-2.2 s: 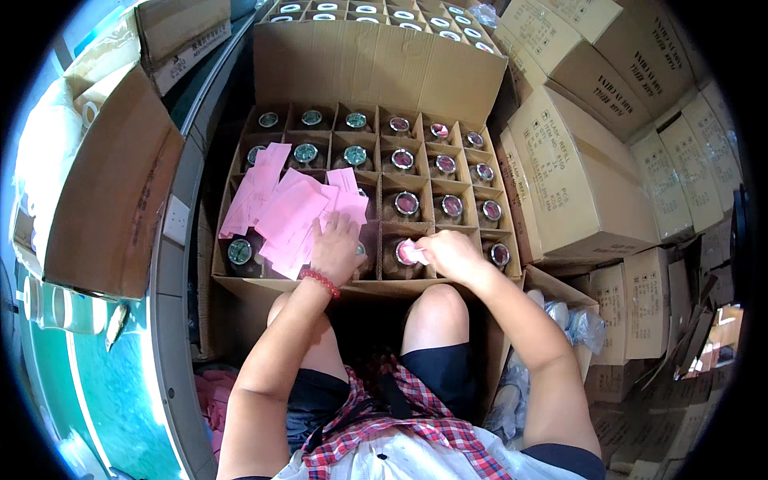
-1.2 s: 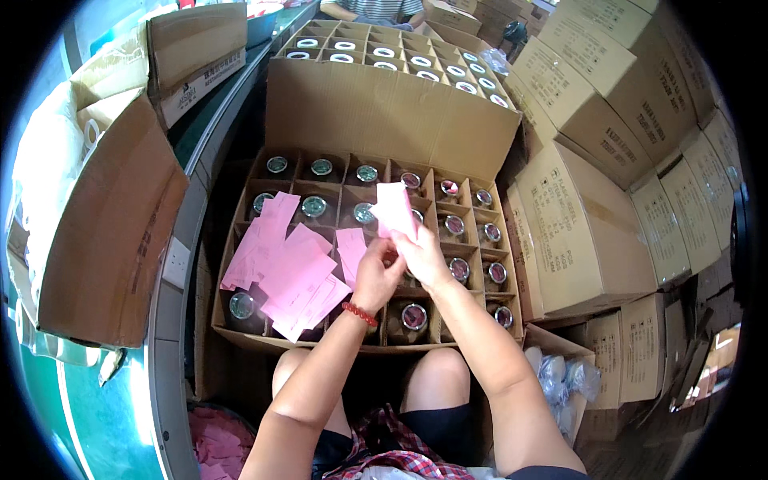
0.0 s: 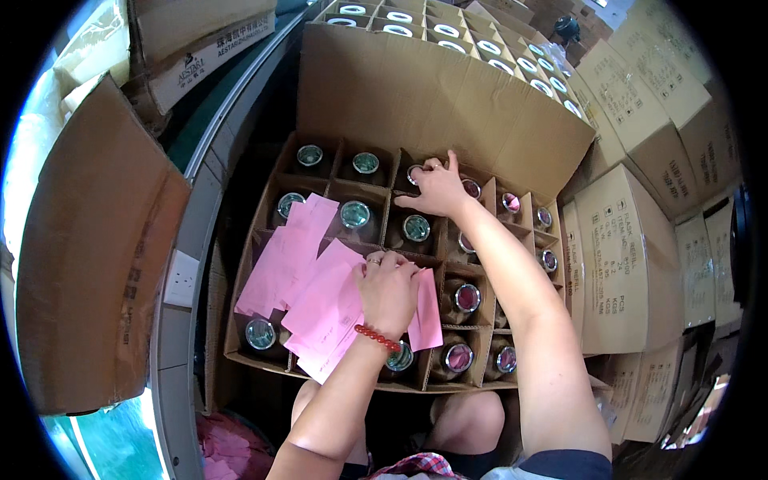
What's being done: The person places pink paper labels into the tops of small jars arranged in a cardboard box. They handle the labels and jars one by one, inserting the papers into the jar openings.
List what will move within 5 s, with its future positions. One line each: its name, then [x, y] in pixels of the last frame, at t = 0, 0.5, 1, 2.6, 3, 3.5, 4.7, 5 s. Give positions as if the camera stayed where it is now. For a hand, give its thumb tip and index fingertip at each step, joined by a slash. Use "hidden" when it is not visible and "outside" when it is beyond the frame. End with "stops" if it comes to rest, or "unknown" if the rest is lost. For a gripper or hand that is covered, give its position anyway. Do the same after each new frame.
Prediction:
stack of pink paper labels: [314, 288] [314, 288] [314, 288] [314, 288] [322, 287] [326, 289] [335, 318] [335, 318]
pink paper label: [425, 310] [419, 245] [447, 218] hidden [419, 228] stops
pink paper label: hidden [402, 267] [380, 256] [420, 243] [423, 289] [406, 278] stops
pink paper label: hidden hidden hidden hidden hidden [307, 238] [319, 255] [319, 252]
left hand: [415, 271]/[411, 269] [379, 237]/[373, 237] [382, 247]/[341, 214] [391, 239]/[392, 227] [337, 268]/[314, 242] [321, 275]/[306, 258] [323, 249]/[322, 242] [314, 240]/[319, 229]
right hand: [402, 199]/[421, 176] [429, 205]/[427, 193] [455, 213]/[452, 213] [453, 251]/[446, 231] [444, 282]/[432, 275] [411, 297]/[412, 286] [422, 275]/[423, 262] [419, 278]/[418, 272]

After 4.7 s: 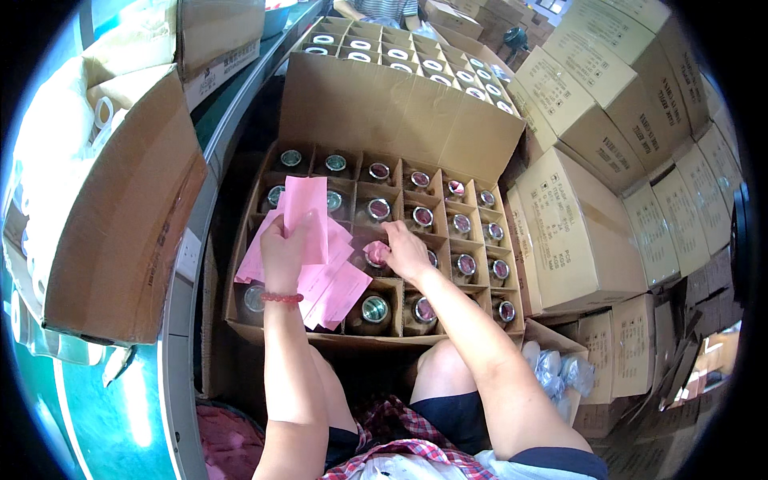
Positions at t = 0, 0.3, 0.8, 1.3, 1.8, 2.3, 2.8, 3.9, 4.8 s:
stack of pink paper labels: [319, 274] [319, 274] [319, 274] [319, 274] [304, 256] [308, 262] [302, 256] [283, 233] [297, 220]
pink paper label: [306, 218] [305, 218] [313, 208] [340, 217] [337, 160] [333, 166] hidden [320, 155] hidden
pink paper label: hidden hidden hidden hidden hidden hidden hidden [318, 233] [336, 180]
left hand: [309, 215]/[306, 214] [302, 208]/[302, 205] [310, 208]/[307, 202] [341, 209]/[319, 191] [286, 237]/[247, 216] [293, 244]/[267, 220] [268, 224]/[257, 218] [247, 214]/[247, 208] [295, 200]/[287, 196]
right hand: [384, 246]/[384, 235] [382, 248]/[381, 244] [369, 249]/[377, 242] [358, 228]/[351, 228] [347, 150]/[347, 147] [334, 154]/[337, 152] [324, 173]/[334, 156] [323, 231]/[314, 218] [363, 183]/[363, 198]

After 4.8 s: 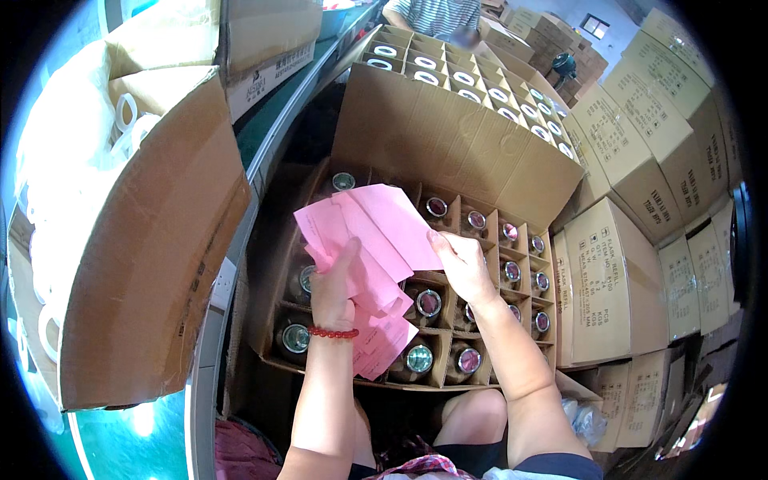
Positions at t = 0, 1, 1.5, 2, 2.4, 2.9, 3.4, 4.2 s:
stack of pink paper labels: [354, 264] [350, 269] [344, 267] [319, 273] [316, 275] [326, 271] [333, 275] [351, 270]
pink paper label: [402, 226] [388, 222] [404, 202] [346, 179] [333, 183] [347, 182] hidden hidden
pink paper label: hidden hidden hidden hidden hidden hidden [329, 231] [350, 213]
left hand: [355, 243]/[343, 233] [342, 242]/[338, 235] [330, 241]/[321, 231] [291, 249]/[280, 240] [284, 250]/[283, 242] [296, 248]/[291, 238] [306, 245]/[295, 237] [334, 242]/[324, 229]
right hand: [433, 235]/[429, 248] [419, 218]/[396, 240] [418, 214]/[404, 213] [350, 177]/[349, 171] [334, 190]/[344, 175] [340, 197]/[348, 189] [334, 193]/[344, 183] [375, 227]/[372, 225]

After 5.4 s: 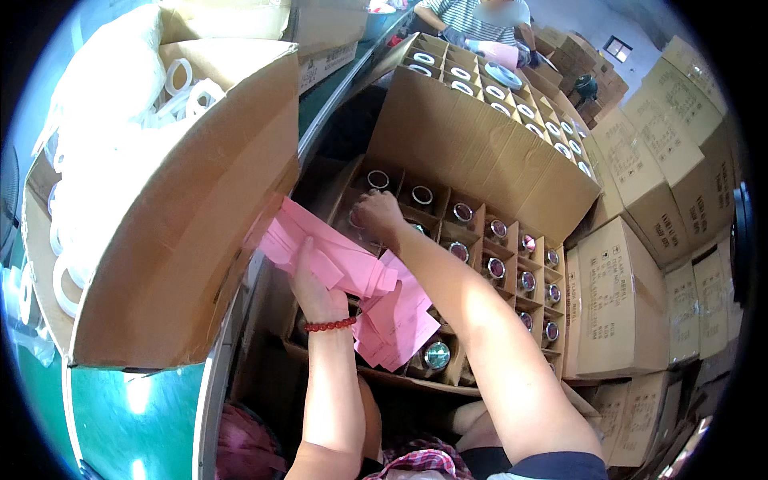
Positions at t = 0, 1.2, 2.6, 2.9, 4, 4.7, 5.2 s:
stack of pink paper labels: [346, 270] [367, 273] [384, 281] [405, 302] [366, 296] [250, 451] [254, 441]
pink paper label: hidden [358, 215] [402, 232] [403, 233] [415, 230] stops
pink paper label: hidden hidden hidden hidden [420, 308] [391, 315] [393, 314]
left hand: [306, 240]/[301, 232] [344, 236]/[331, 229] [375, 239]/[374, 232] [409, 302]/[400, 282] [369, 293]/[355, 270] [228, 457]/[215, 451] [228, 446]/[214, 446]
right hand: [364, 217]/[360, 210] [375, 232]/[377, 233] [410, 232]/[405, 222] [411, 252]/[413, 242] [418, 314]/[434, 284] [399, 310]/[398, 301] [416, 310]/[412, 301]

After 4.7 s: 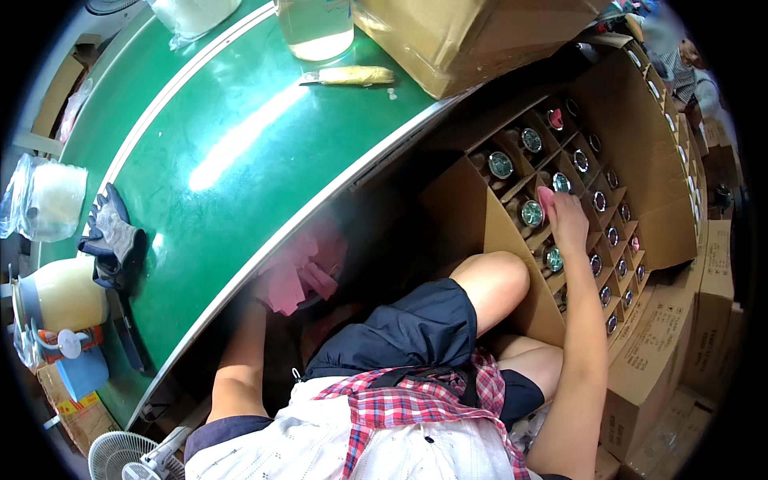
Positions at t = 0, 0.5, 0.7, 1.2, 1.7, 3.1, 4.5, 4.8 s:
stack of pink paper labels: [298, 270] [305, 264] [301, 264] [365, 230] [515, 189] [454, 212] [475, 191] [479, 194]
pink paper label: [546, 200] [548, 201] [561, 172] [566, 178] hidden [564, 183] stops
left hand: [273, 264]/[261, 254] [277, 255]/[261, 250] [269, 258]/[254, 255] [370, 223]/[358, 211] [516, 172]/[514, 164] [447, 195]/[455, 192] [482, 192]/[479, 179] [491, 194]/[489, 183]
right hand: [549, 204]/[552, 196] [561, 212]/[562, 204] [580, 186]/[577, 176] [549, 184]/[560, 177] [548, 182]/[558, 172] [544, 214]/[545, 214] [531, 211]/[538, 201] [527, 205]/[525, 216]

